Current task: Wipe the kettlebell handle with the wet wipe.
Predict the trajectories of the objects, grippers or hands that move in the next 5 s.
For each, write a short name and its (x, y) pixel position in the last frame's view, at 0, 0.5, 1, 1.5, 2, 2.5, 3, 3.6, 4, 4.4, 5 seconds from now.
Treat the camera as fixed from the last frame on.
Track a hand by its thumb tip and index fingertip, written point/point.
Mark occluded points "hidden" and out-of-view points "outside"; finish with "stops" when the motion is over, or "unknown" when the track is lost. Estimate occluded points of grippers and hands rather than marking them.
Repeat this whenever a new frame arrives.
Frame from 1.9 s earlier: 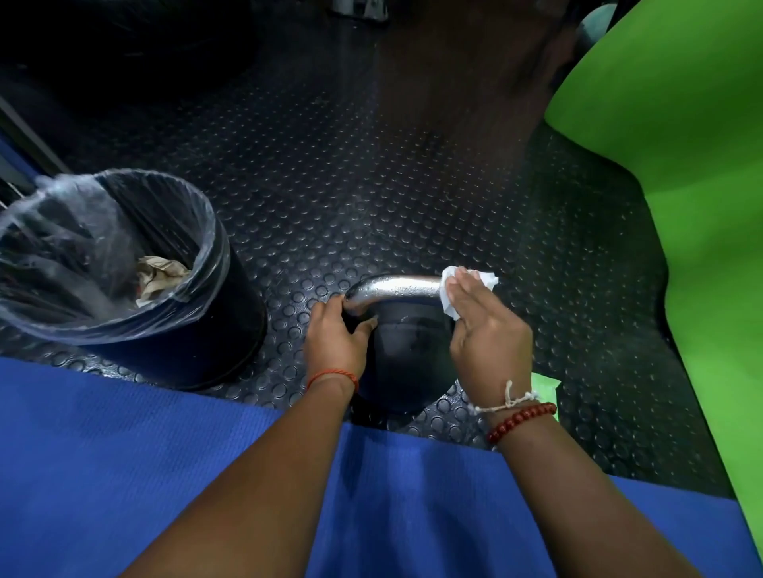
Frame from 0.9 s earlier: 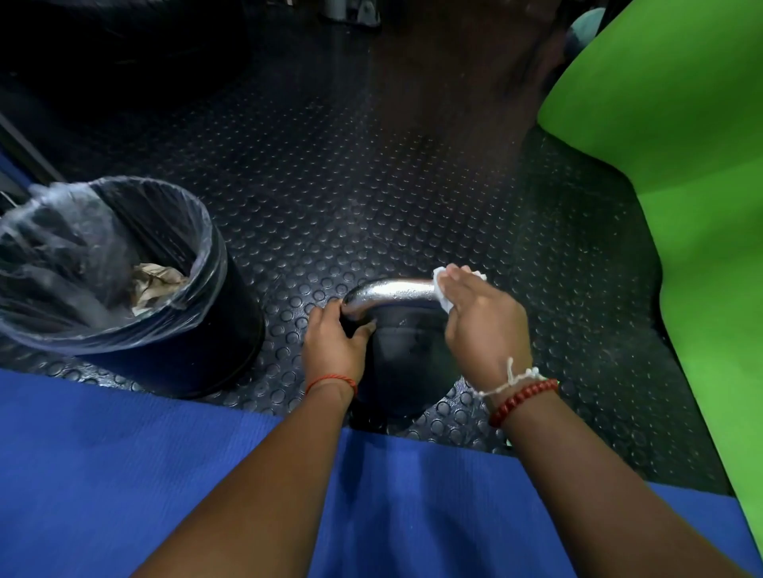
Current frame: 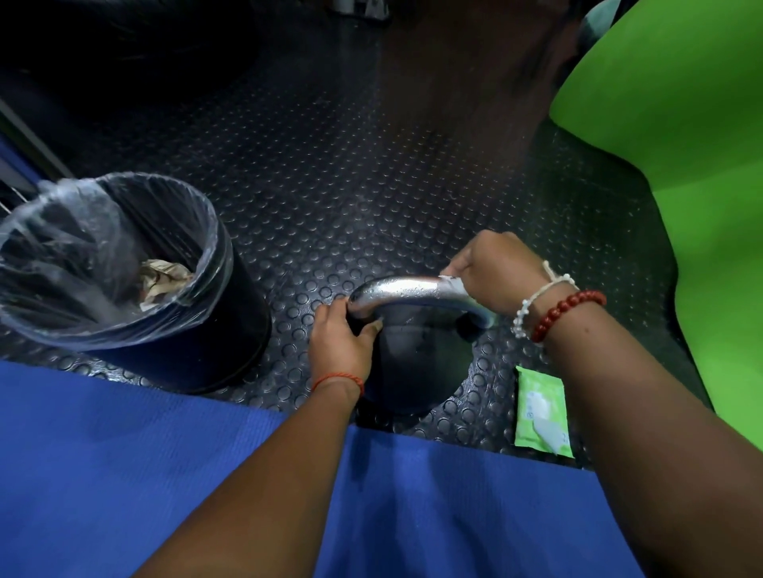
white wet wipe: (454, 284) (456, 283) (450, 282) (471, 285) (472, 287) (454, 277) (453, 289) (470, 290) (447, 312) (447, 314) (427, 308)
right hand: (470, 269)/(446, 278) (465, 263)/(452, 279) (471, 286)/(445, 270) (477, 304)/(460, 279) (475, 313)/(460, 279) (472, 264)/(443, 278) (463, 263)/(438, 282) (462, 301)/(454, 292) (458, 312)/(452, 301) (450, 311)/(450, 303) (429, 306)/(431, 293)

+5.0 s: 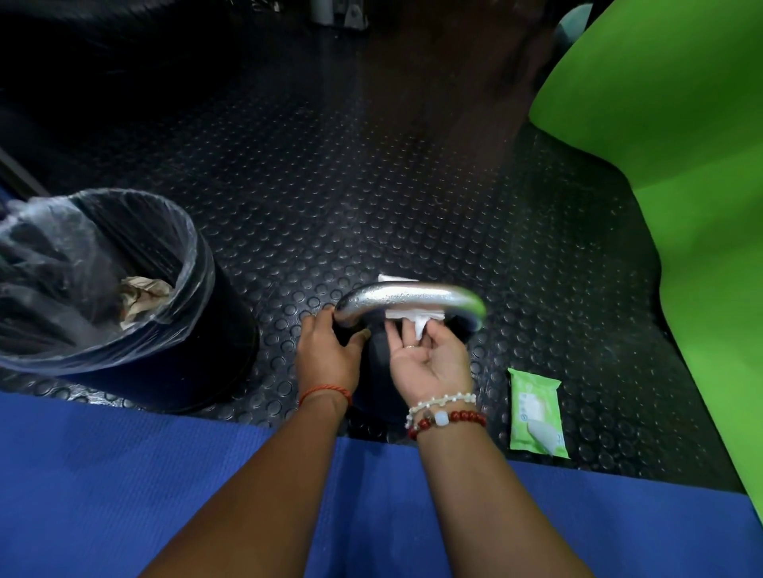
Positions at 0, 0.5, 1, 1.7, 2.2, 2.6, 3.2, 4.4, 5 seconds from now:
white wet wipe: (414, 315) (410, 319) (403, 317) (408, 286) (412, 287) (414, 286) (419, 293) (415, 288) (413, 286)
left hand: (363, 328)/(344, 320) (363, 329)/(345, 322) (322, 334)/(332, 303) (388, 265)/(411, 282) (395, 273)/(422, 294) (392, 274)/(419, 295) (420, 275)/(432, 279) (408, 294)/(417, 283) (411, 300)/(415, 293)
right hand: (416, 312)/(417, 299) (410, 319)/(411, 302) (407, 320)/(412, 304) (416, 331)/(419, 303) (433, 342)/(425, 311) (454, 349)/(469, 338) (444, 338)/(458, 329) (445, 338)/(447, 337) (445, 338)/(446, 339)

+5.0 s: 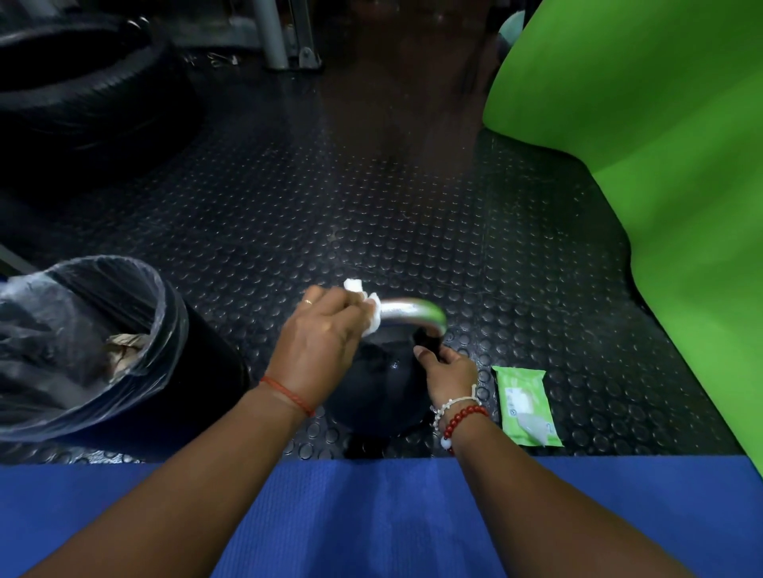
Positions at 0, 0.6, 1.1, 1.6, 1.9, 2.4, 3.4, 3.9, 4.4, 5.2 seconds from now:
white wet wipe: (366, 304) (366, 306) (370, 305) (359, 318) (355, 336) (368, 305) (371, 298) (365, 302) (369, 303) (359, 328)
left hand: (366, 317)/(370, 310) (364, 325)/(370, 316) (365, 314)/(369, 314) (356, 284)/(368, 305) (359, 294)/(363, 318) (355, 323)/(370, 309) (370, 312)/(363, 314) (356, 306)/(365, 305) (355, 296)/(366, 301) (348, 293)/(370, 310)

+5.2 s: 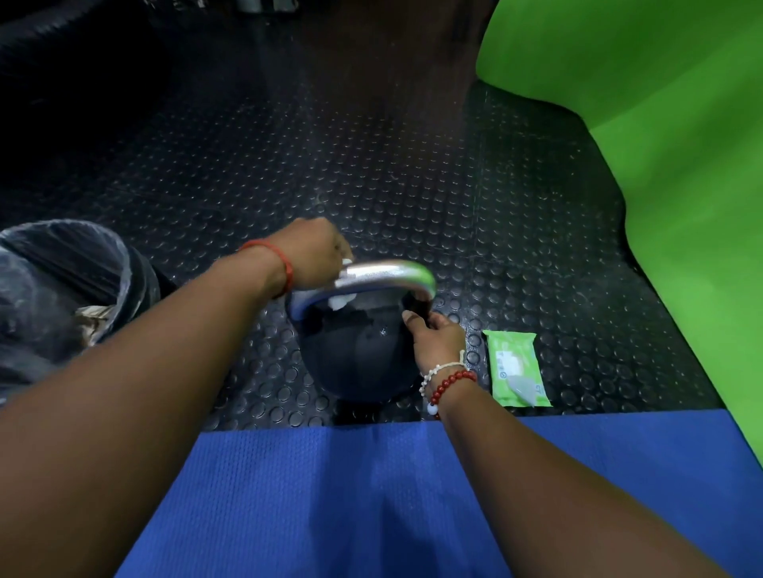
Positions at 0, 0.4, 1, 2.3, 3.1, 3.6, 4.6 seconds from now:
white wet wipe: (343, 293) (348, 300) (357, 266) (360, 296) stops
left hand: (330, 256)/(354, 274) (340, 257)/(363, 278) (345, 273)/(363, 265) (349, 296)/(341, 292) (359, 296)/(355, 287) stops

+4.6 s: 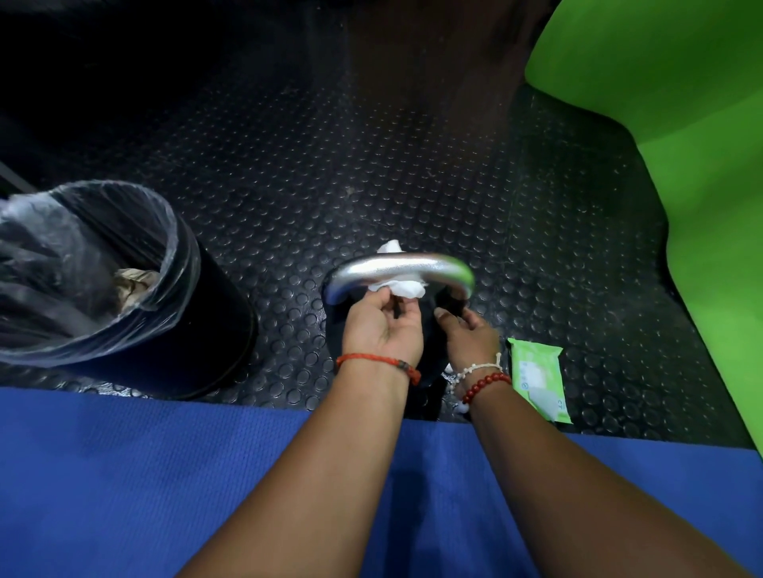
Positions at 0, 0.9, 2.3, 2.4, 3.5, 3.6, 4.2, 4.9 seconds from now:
white wet wipe: (398, 286) (398, 288) (394, 289) (393, 286) (396, 274) (394, 275) (382, 254) (376, 253)
left hand: (393, 285)/(392, 273) (392, 287)/(391, 277) (389, 287)/(389, 281) (390, 287)/(390, 280) (382, 270)/(373, 266) (384, 268)/(383, 260) (364, 260)/(378, 254) (357, 274)/(380, 260)

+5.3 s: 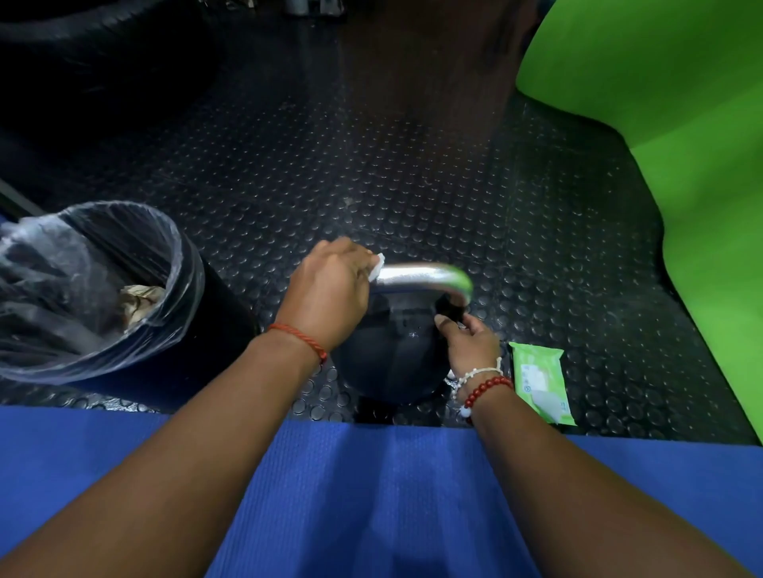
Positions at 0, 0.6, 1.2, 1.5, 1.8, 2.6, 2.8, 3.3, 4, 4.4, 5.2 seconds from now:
white wet wipe: (376, 267) (376, 271) (353, 277) (364, 272) (374, 292) (372, 269) (368, 273) (362, 271) (358, 279) (360, 280) (380, 290)
left hand: (357, 269)/(373, 267) (347, 256)/(381, 265) (359, 258)/(381, 266) (353, 260)/(378, 273) (361, 263)/(385, 277) (363, 279)/(375, 268) (356, 274)/(370, 264) (351, 280)/(363, 264) (362, 295)/(364, 292) (363, 291)/(364, 289) (375, 290)/(368, 285)

